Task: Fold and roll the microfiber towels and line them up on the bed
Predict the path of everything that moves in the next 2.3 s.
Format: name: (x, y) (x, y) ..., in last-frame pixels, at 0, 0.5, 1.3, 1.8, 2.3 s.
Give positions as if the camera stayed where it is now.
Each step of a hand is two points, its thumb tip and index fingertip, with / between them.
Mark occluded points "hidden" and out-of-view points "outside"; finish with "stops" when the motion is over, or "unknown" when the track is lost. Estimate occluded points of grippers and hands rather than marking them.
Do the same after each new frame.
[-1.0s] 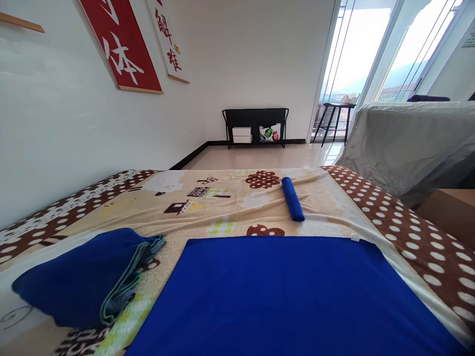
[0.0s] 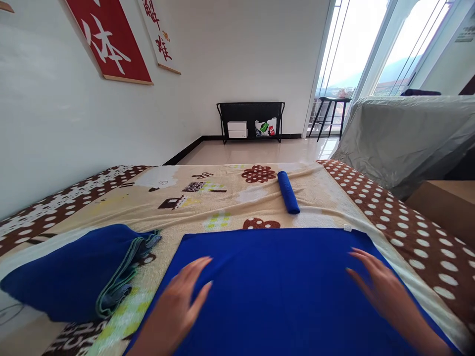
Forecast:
left hand: (221, 268)/(227, 248) (256, 246)/(256, 231) (194, 246)/(194, 231) (178, 300)/(179, 273) (194, 321)/(195, 289)
right hand: (332, 263)/(329, 246) (290, 248)/(284, 233) (354, 243)/(348, 227) unknown

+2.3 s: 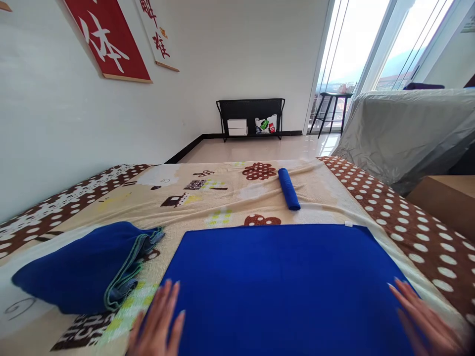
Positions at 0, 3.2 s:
right hand: (378, 315)/(376, 285) (275, 245)/(268, 236)

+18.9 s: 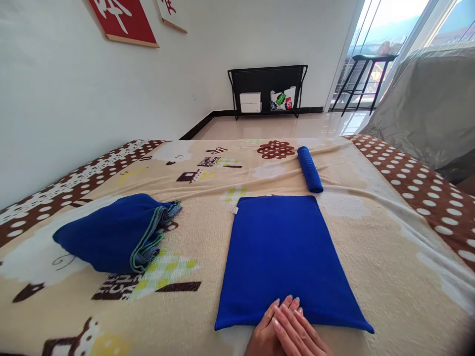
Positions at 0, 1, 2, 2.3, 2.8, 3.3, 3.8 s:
left hand: (294, 332)/(302, 310) (212, 324)/(231, 305) (205, 328)/(219, 323) (212, 316)/(219, 314) (260, 319)/(273, 312) (261, 324)/(265, 315) (259, 327)/(263, 318)

